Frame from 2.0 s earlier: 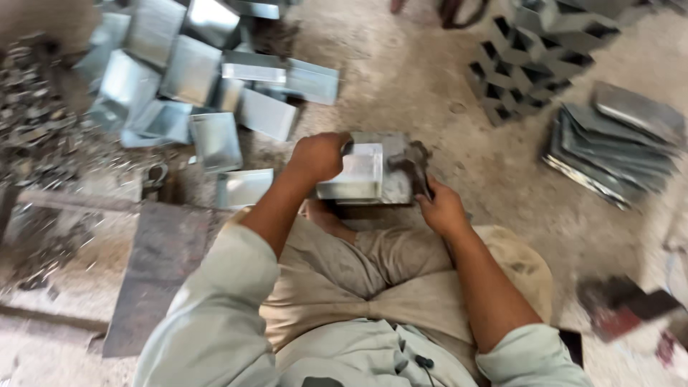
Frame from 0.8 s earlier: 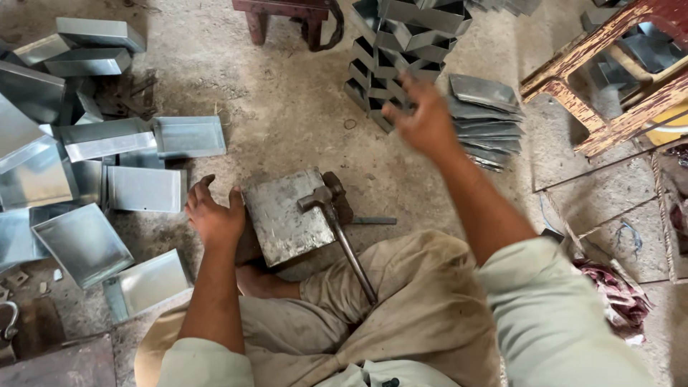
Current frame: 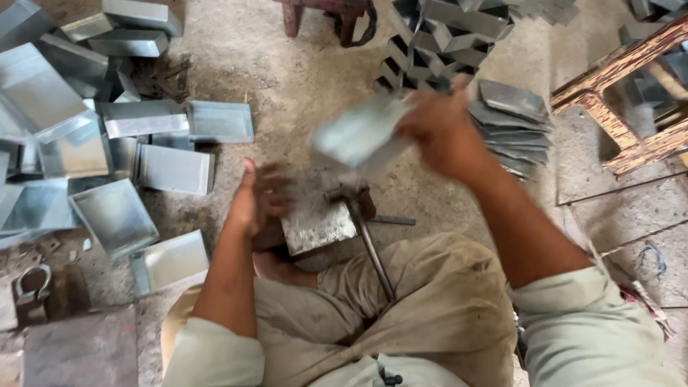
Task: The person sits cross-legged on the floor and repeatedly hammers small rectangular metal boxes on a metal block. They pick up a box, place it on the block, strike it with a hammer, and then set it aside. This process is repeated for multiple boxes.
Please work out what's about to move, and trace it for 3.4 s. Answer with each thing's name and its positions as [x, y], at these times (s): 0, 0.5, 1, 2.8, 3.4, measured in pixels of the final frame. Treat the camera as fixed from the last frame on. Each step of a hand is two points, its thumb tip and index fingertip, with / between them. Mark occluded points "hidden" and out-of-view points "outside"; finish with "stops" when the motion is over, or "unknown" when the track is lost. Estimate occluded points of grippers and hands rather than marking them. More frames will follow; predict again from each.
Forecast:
shiny metal box: [360, 131] [313, 206] [310, 205] [304, 213] [307, 215]
left hand: [250, 167]/[280, 170] [283, 197]/[288, 173] [300, 198]/[307, 187] [299, 210]/[304, 200] [302, 216]/[305, 205]
right hand: [411, 123]/[399, 138] [366, 232]/[383, 207] [360, 220]/[366, 200] unknown

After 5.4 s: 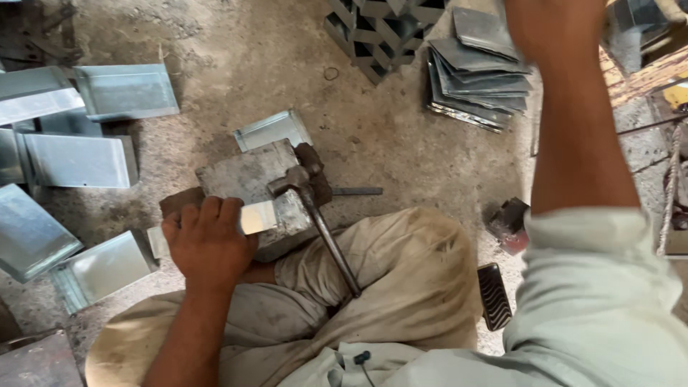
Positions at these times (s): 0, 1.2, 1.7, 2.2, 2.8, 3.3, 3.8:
shiny metal box: [237, 221] [247, 226] [249, 222] [245, 221] [243, 222] [246, 227] [250, 227]
right hand: [526, 17]/[536, 22] [390, 129]/[393, 108] unknown

